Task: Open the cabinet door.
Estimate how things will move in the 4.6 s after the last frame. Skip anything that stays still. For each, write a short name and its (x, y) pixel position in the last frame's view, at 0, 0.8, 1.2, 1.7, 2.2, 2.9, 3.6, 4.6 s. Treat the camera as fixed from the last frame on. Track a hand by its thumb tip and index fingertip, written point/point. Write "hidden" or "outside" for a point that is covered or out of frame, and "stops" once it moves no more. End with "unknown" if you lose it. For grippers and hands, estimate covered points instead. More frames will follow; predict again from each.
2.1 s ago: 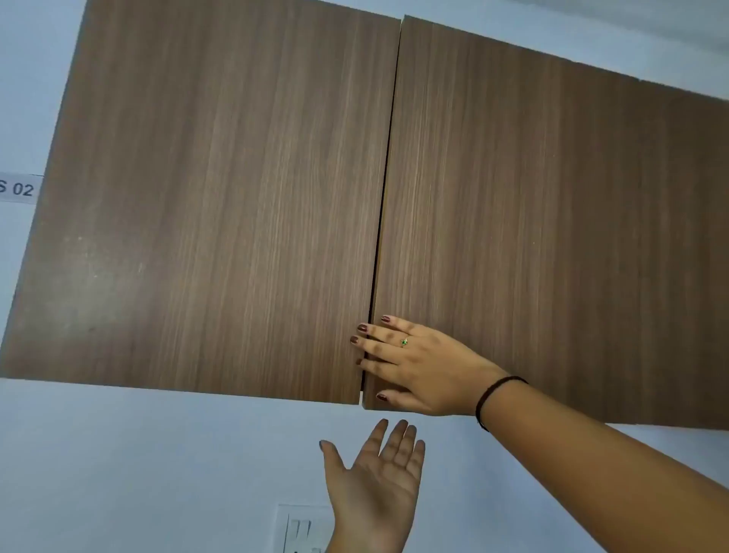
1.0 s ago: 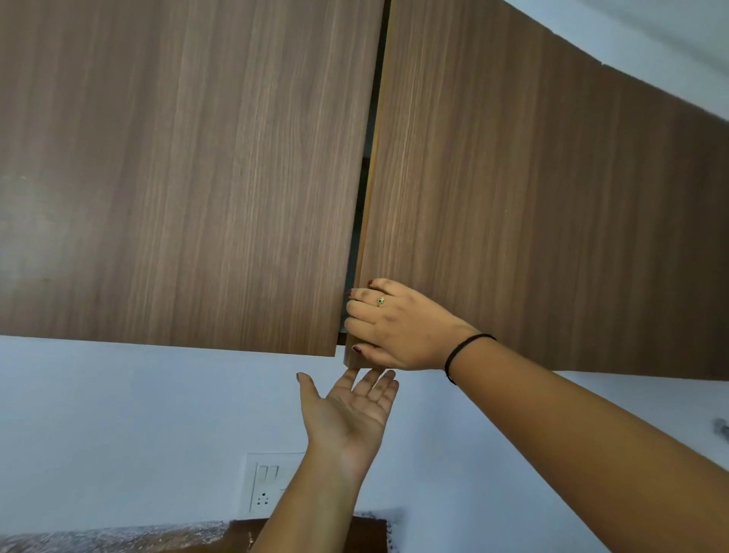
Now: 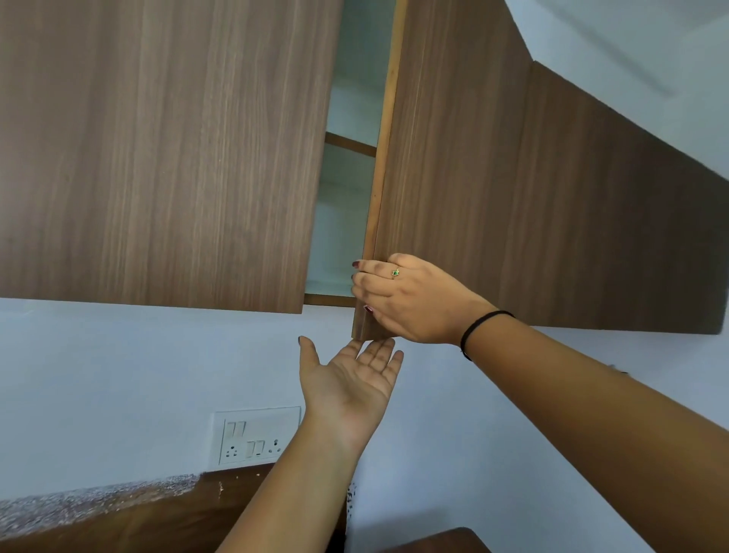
wood-grain cabinet door with white inner face: (450, 148) (546, 120) (573, 117) (617, 121) (660, 138) (672, 147) (673, 160) (665, 164)
left hand: (313, 327)/(372, 335) (410, 355)/(473, 363) (447, 364)/(505, 369) (501, 366)/(563, 392) (565, 377)/(618, 402) (622, 379)/(688, 411) (678, 378)/outside (714, 376)/outside
right hand: (371, 302)/(360, 287) (486, 334)/(461, 309) (522, 344)/(497, 317) (597, 356)/(568, 329) (680, 373)/(633, 334) outside/(717, 349) outside outside

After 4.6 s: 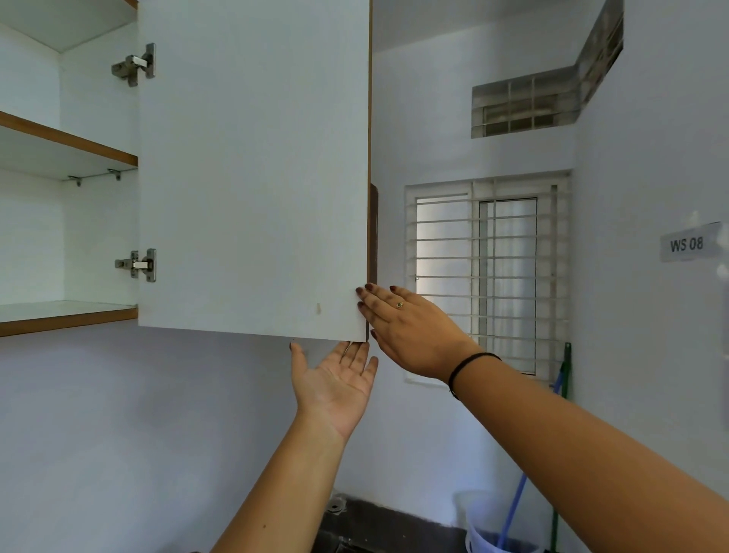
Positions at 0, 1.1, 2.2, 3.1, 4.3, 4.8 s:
wood-grain cabinet door with white inner face: (253, 143) (105, 191) stops
left hand: (303, 332)/(357, 338) (209, 393)/(268, 384) outside outside outside outside
right hand: (373, 332)/(360, 301) (329, 372)/(319, 335) outside outside outside outside

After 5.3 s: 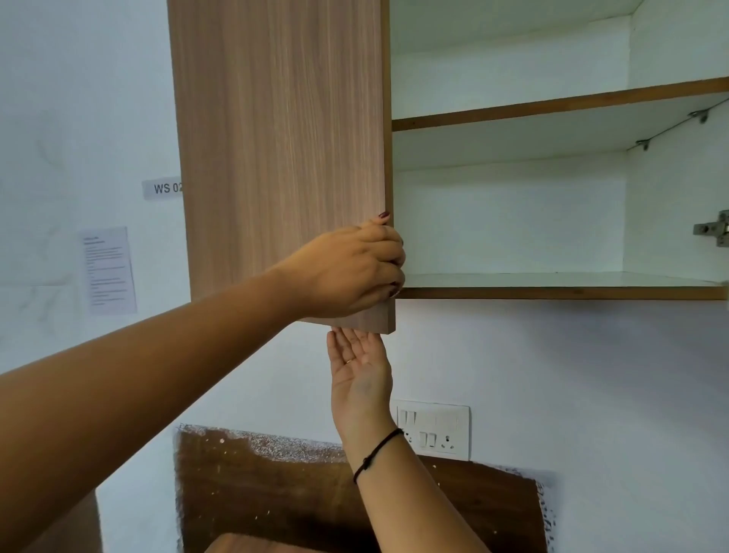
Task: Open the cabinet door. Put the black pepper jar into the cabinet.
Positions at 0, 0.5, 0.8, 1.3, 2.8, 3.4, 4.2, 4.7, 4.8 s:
wood-grain cabinet door with white inner face: (282, 137) (213, 109) (150, 108) (48, 107) outside outside stops
left hand: (396, 286)/(398, 283) (304, 299)/(322, 277) (203, 307)/(228, 287) outside/(40, 302) outside outside outside (92, 520)/(101, 467) (108, 531)/(114, 482)
right hand: (368, 329)/(352, 317) (293, 353)/(284, 339) (225, 370)/(210, 360) (101, 352)/(96, 343) outside outside outside (121, 507)/(135, 457) (139, 520)/(155, 469)

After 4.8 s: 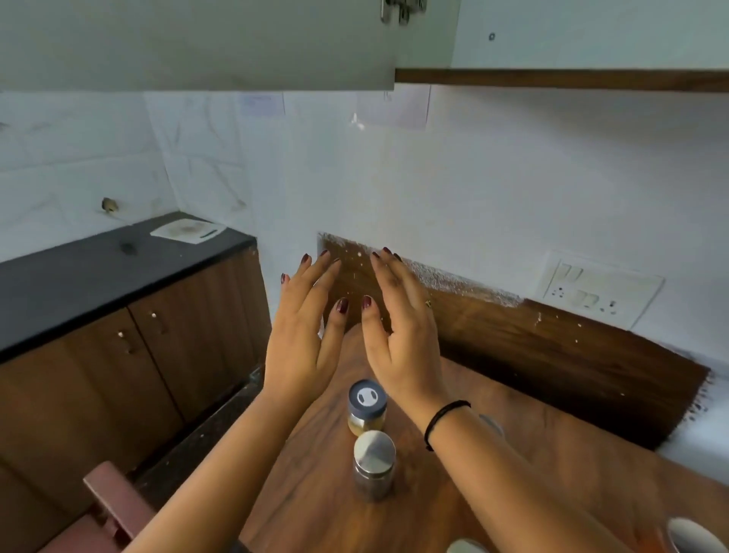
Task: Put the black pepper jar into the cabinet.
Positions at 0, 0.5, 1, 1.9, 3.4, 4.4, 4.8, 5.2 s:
black pepper glass jar with silver lid: (374, 465) (374, 465) (374, 465) (373, 461) (422, 342) (495, 354) (548, 346) (552, 348)
left hand: (342, 298)/(339, 259) (371, 364)/(366, 333) (362, 416)/(361, 392) (389, 476)/(366, 438) (423, 326)/(410, 305) (471, 302)/(487, 315) (528, 338)/(515, 330) (552, 355)/(529, 335)
right hand: (369, 296)/(375, 256) (413, 362)/(415, 328) (401, 405)/(401, 384) (378, 452)/(387, 425) (423, 376)/(439, 339) (512, 361)/(480, 344) (556, 359)/(536, 338) (573, 363)/(539, 334)

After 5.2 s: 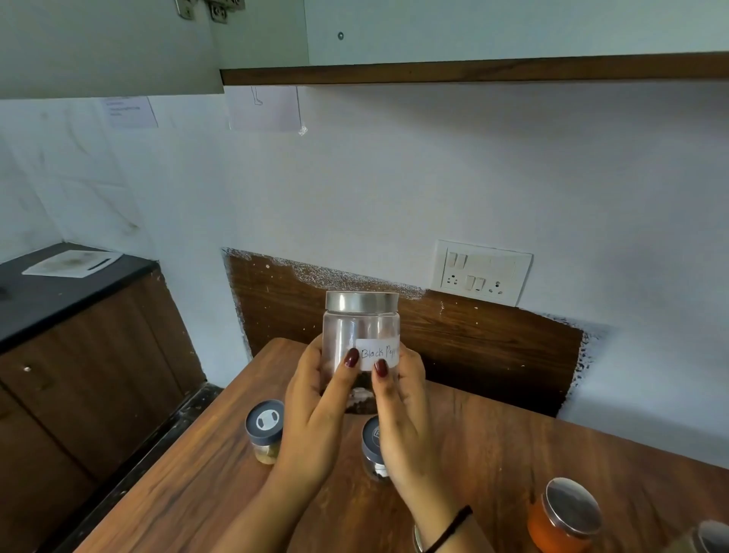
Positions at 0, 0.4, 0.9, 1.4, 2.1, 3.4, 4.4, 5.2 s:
black pepper glass jar with silver lid: (361, 350) (359, 348) (364, 351) (371, 349) (352, 318) (250, 86) (262, 2) (268, 17)
left hand: (359, 358)/(356, 337) (322, 354)/(348, 339) (334, 356)/(341, 316) (383, 400)/(340, 319) (364, 361)/(313, 288) (240, 119)/(209, 62) (255, 34)/outside (262, 39)/(239, 7)
right hand: (377, 364)/(373, 334) (387, 358)/(371, 333) (390, 366)/(378, 329) (397, 358)/(383, 326) (373, 322)/(361, 296) (251, 96)/(267, 65) (260, 2)/outside (265, 16)/(290, 15)

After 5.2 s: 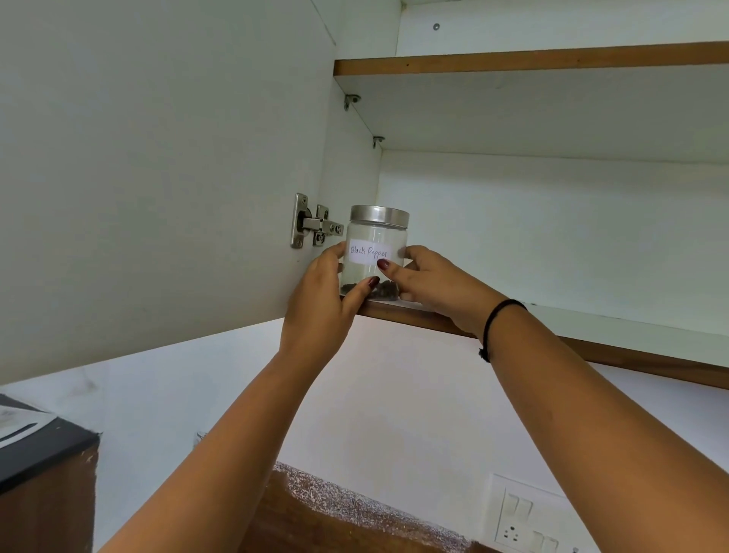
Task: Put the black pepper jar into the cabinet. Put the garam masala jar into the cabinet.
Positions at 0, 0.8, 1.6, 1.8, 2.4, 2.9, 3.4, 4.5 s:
left hand: (369, 274)/(348, 240) (371, 275)/(339, 238) (373, 334)/(379, 325) (354, 433)/(368, 419) outside outside outside outside
right hand: (379, 255)/(392, 250) (377, 253)/(396, 253) (445, 339)/(433, 352) (426, 454)/(410, 465) outside outside outside outside

